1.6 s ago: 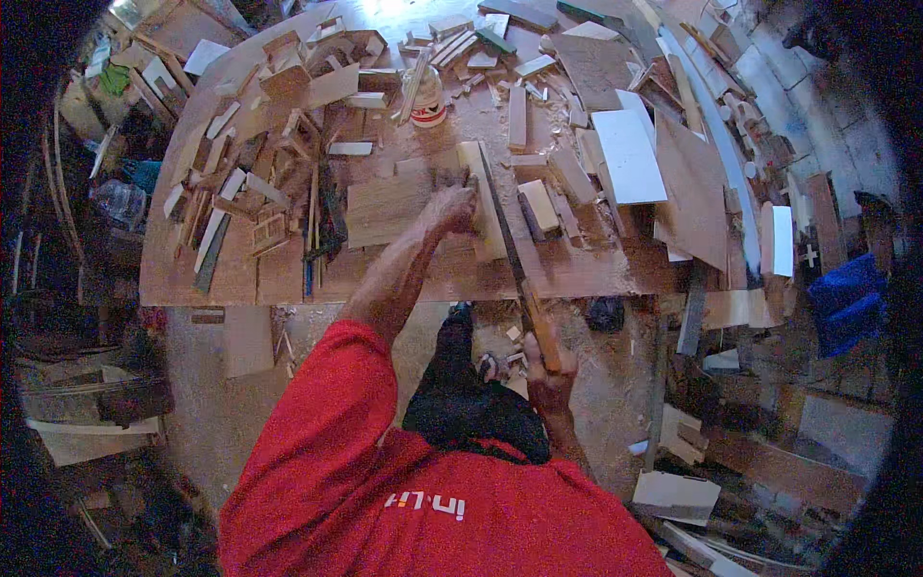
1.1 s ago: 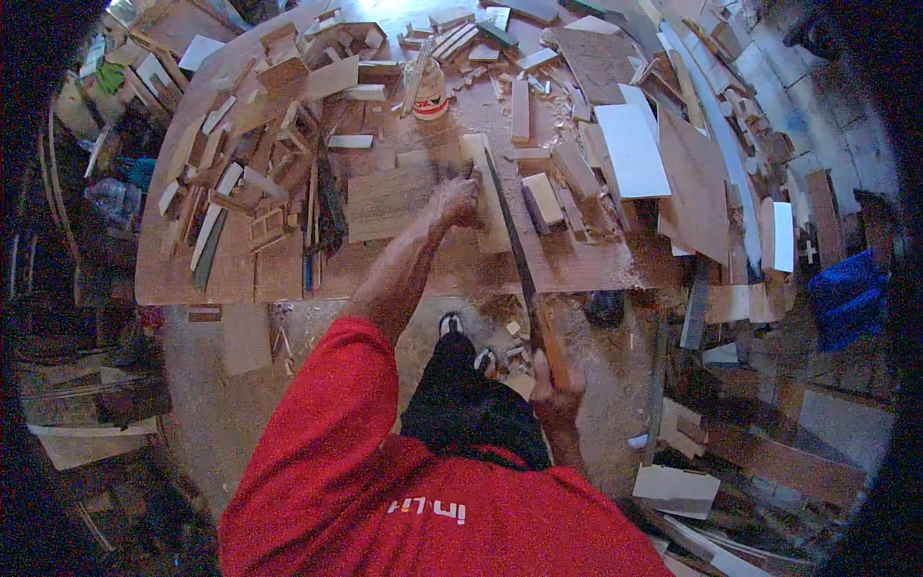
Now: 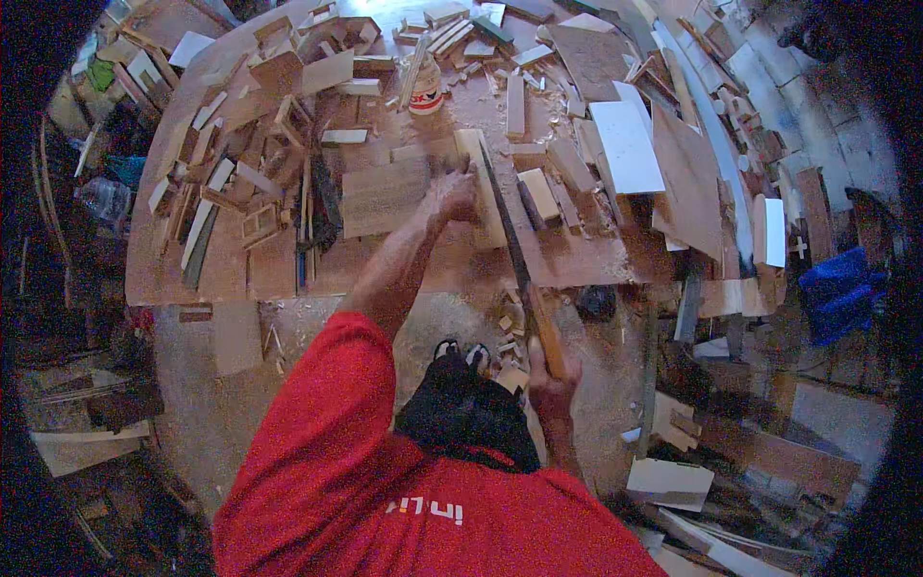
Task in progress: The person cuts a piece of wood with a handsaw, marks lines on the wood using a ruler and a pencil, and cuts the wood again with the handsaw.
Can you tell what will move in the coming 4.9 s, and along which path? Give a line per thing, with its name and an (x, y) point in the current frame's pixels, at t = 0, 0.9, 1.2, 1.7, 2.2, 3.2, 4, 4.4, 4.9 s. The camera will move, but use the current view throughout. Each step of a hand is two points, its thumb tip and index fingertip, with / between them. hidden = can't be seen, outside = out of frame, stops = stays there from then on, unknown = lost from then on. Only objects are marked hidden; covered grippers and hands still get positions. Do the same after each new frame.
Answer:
handsaw with wooden handle: (524, 277) (528, 285) (524, 292) (532, 311) (520, 278) (517, 271) (519, 271) (521, 297) (519, 274)
left hand: (477, 222)/(466, 195) (470, 224)/(470, 193) (471, 216)/(468, 175) (472, 215)/(468, 186) (471, 227)/(469, 181) (477, 221)/(469, 173) stops
right hand: (536, 365)/(542, 358) (537, 376)/(548, 362) (537, 380)/(542, 372) (541, 372)/(547, 363) (524, 354)/(531, 347) (531, 339)/(533, 342) (523, 356)/(530, 344) (528, 373)/(539, 353) (532, 362)/(535, 353)

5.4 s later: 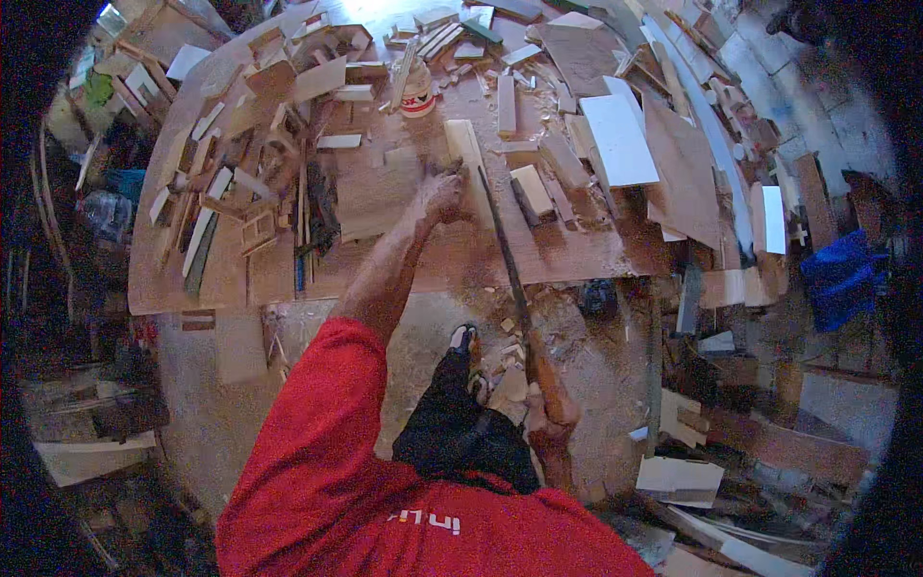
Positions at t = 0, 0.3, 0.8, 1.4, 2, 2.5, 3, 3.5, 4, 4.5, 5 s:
handsaw with wooden handle: (524, 310) (520, 310) (512, 269) (514, 275) (519, 283) (527, 313) (526, 290) (533, 281) (531, 286) (535, 311) (535, 311)
left hand: (468, 223)/(459, 180) (473, 220)/(463, 169) (472, 224)/(465, 170) (472, 222)/(462, 164) (472, 215)/(463, 163) (471, 217)/(459, 159) (470, 220)/(457, 165) (472, 217)/(461, 161) (472, 219)/(460, 161) (472, 218)/(464, 171) (489, 233)/(467, 178)
right hand: (533, 367)/(539, 362) (528, 359)/(535, 349) (524, 358)/(532, 352) (528, 363)/(534, 358) (535, 371)/(543, 357) (538, 378)/(545, 363) (546, 380)/(555, 365) (559, 358)/(567, 346) (551, 361)/(556, 358) (558, 388)/(559, 385) (557, 391)/(561, 380)

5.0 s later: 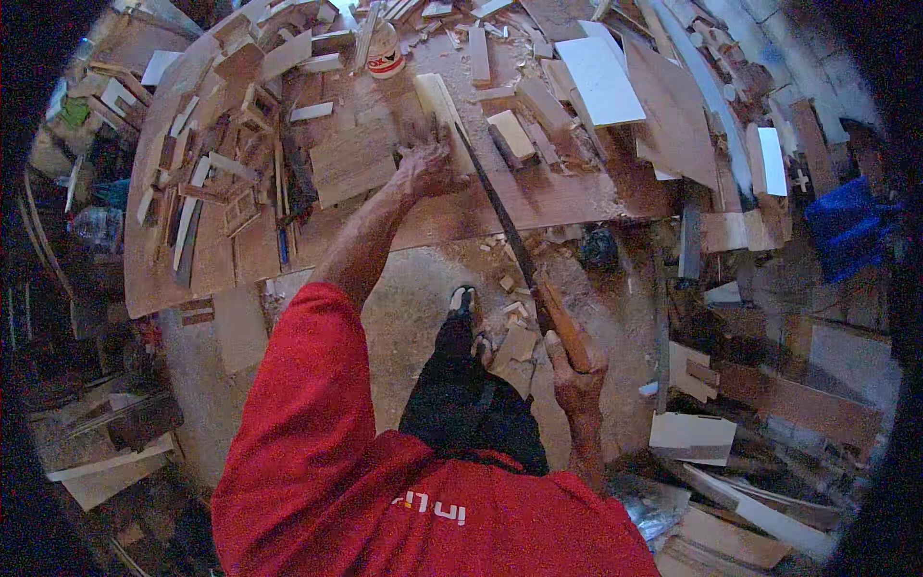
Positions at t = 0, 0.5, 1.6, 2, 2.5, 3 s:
handsaw with wooden handle: (522, 257) (520, 268) (510, 229) (521, 265) (517, 244) (531, 271)
left hand: (471, 184)/(444, 131) (446, 181)/(446, 152) (456, 167)/(448, 150) (456, 175)/(439, 162) (450, 168)/(441, 153) (450, 178)/(436, 164)

